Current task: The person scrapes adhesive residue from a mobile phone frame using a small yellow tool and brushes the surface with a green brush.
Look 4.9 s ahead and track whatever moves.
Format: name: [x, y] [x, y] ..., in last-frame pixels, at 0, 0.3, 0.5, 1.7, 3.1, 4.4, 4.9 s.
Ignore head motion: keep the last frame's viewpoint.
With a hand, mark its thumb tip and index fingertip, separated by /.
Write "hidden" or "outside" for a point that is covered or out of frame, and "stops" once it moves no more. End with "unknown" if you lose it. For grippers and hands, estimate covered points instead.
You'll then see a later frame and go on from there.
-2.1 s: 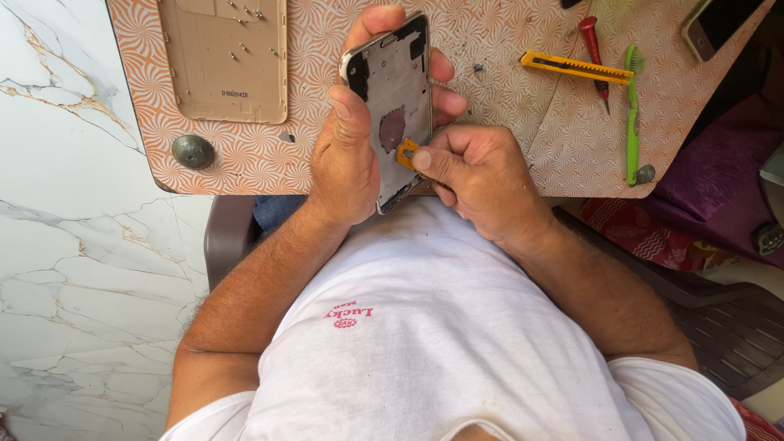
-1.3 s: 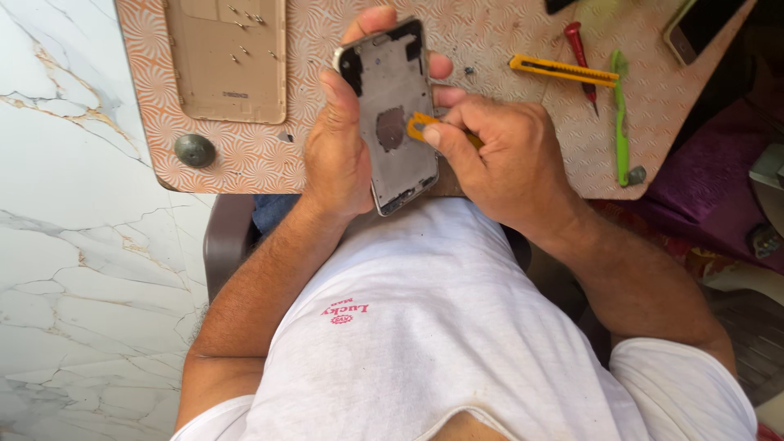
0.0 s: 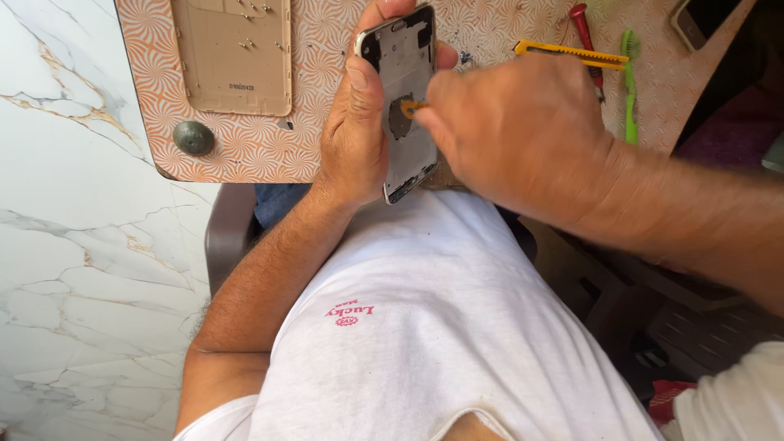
gray mobile phone frame: [401, 102] [401, 105] [397, 102] [410, 101] [401, 85] stops
flat yellow scraper tool: [412, 108] [407, 133] [413, 136] [418, 143] [410, 146] stops
left hand: [353, 74]/[403, 17] [344, 67]/[404, 15] [331, 62]/[402, 17] [346, 54]/[435, 39] [339, 68]/[389, 4] [345, 58]/[402, 8] [341, 63]/[405, 14]
right hand: [425, 124]/[458, 116] [418, 146]/[446, 129] [422, 141]/[447, 162] [427, 146]/[443, 165] [419, 139]/[421, 167] [417, 141]/[422, 169] [419, 133]/[423, 160]

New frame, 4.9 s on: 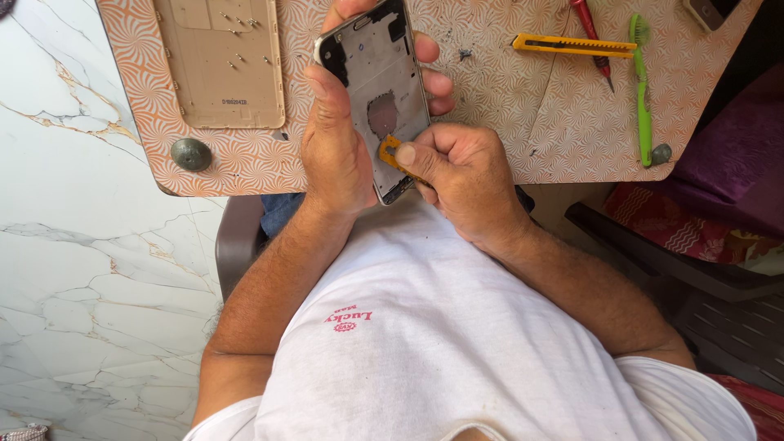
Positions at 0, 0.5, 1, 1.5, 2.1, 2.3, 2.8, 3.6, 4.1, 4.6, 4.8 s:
gray mobile phone frame: [377, 99] [380, 98] [383, 102] [385, 100] [387, 93] [400, 91] [391, 98] [409, 106] [432, 110] [415, 97] [417, 103]
flat yellow scraper tool: [394, 156] [410, 140] [406, 145] [406, 138] [413, 145] [380, 114] [568, 123] [474, 207] [437, 136] [457, 123] [457, 137]
left hand: [310, 83]/[378, 24] [303, 81]/[363, 16] [308, 86]/[370, 19] [312, 83]/[375, 19] [321, 87]/[368, 11] [335, 83]/[383, 15] [312, 77]/[370, 9] [363, 76]/outside [404, 109]/outside [384, 85]/outside [376, 96]/outside
right hand: [407, 141]/[414, 167] [422, 141]/[438, 169] [416, 143]/[429, 163] [415, 140]/[431, 158] [413, 133]/[429, 164] [399, 121]/[420, 148] [564, 125]/[566, 101] [482, 241]/[493, 223] [457, 236]/[454, 184] [447, 157]/[468, 142] [461, 176]/[469, 155]

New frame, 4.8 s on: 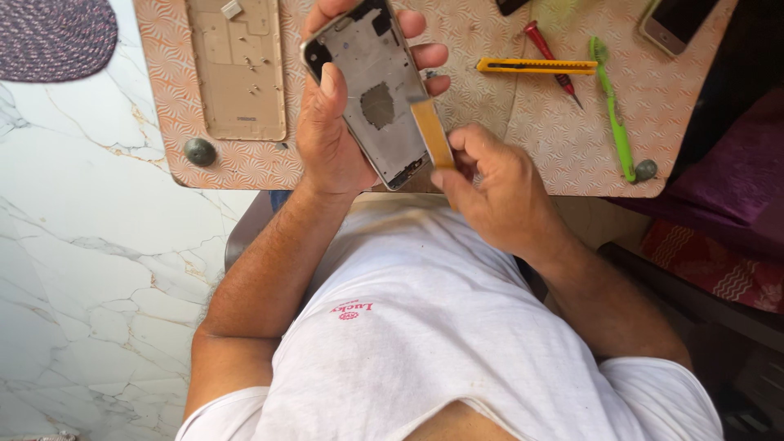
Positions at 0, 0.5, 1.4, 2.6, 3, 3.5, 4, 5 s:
flat yellow scraper tool: [434, 137] [423, 132] [420, 104] [417, 105] [413, 109] [399, 134] [390, 127] [392, 130]
left hand: [328, 79]/[350, 12] [321, 79]/[351, 18] [319, 71]/[360, 11] [324, 61]/[372, 18] [329, 64]/[375, 20] [323, 56]/[370, 15] [312, 63]/[358, 18] [315, 70]/[358, 23]
right hand: [439, 173]/[446, 154] [431, 148]/[427, 155] [419, 105]/[439, 114] [413, 109]/[436, 112] [416, 112]/[431, 124] [409, 131]/[419, 146] [398, 127]/[404, 149] [399, 129]/[411, 150]

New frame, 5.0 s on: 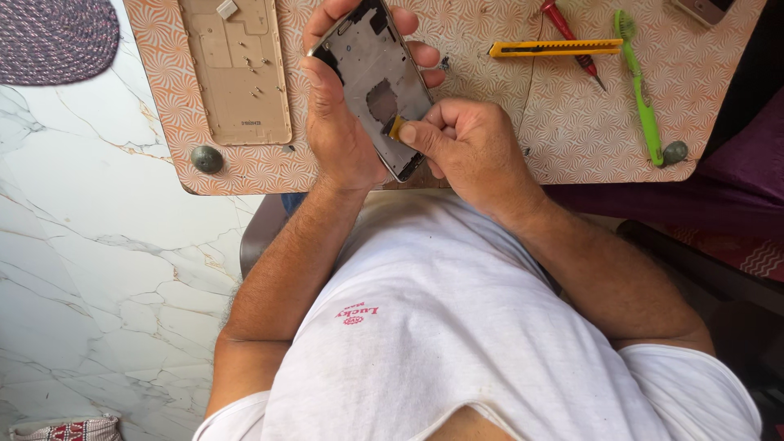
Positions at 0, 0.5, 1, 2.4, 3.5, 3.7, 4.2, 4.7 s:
gray mobile phone frame: [376, 88] [376, 85] [375, 84] [387, 92] [391, 94] [391, 95] [397, 93] [401, 95]
flat yellow scraper tool: [397, 129] [397, 121] [390, 109] [412, 94] [432, 108] [434, 102] stops
left hand: [306, 76]/[351, 18] [307, 74]/[352, 16] [310, 72]/[351, 15] [315, 62]/[377, 12] [308, 52]/[380, 8] [308, 54]/[381, 11] [333, 66]/[389, 19] [341, 65]/[400, 22]
right hand: [404, 128]/[417, 148] [405, 121]/[420, 140] [400, 112]/[413, 132] [405, 103]/[439, 108] [435, 109]/[455, 110] [432, 104]/[451, 105] [435, 109]/[451, 114] [434, 116]/[455, 113]

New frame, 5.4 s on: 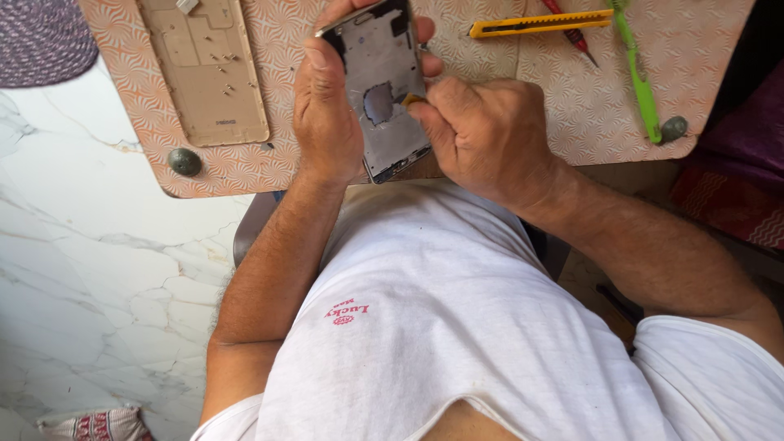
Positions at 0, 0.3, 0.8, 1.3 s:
gray mobile phone frame: [377, 89] [377, 87] [362, 89] [355, 94]
flat yellow scraper tool: [413, 100] [406, 98] [389, 98] [372, 99]
left hand: [310, 54]/[372, 9] [301, 49]/[361, 3] [291, 49]/[361, 26] [291, 57]/[352, 34]
right hand: [409, 109]/[435, 111] [401, 112]/[432, 106] [404, 106]/[415, 108] [378, 111]/[400, 124]

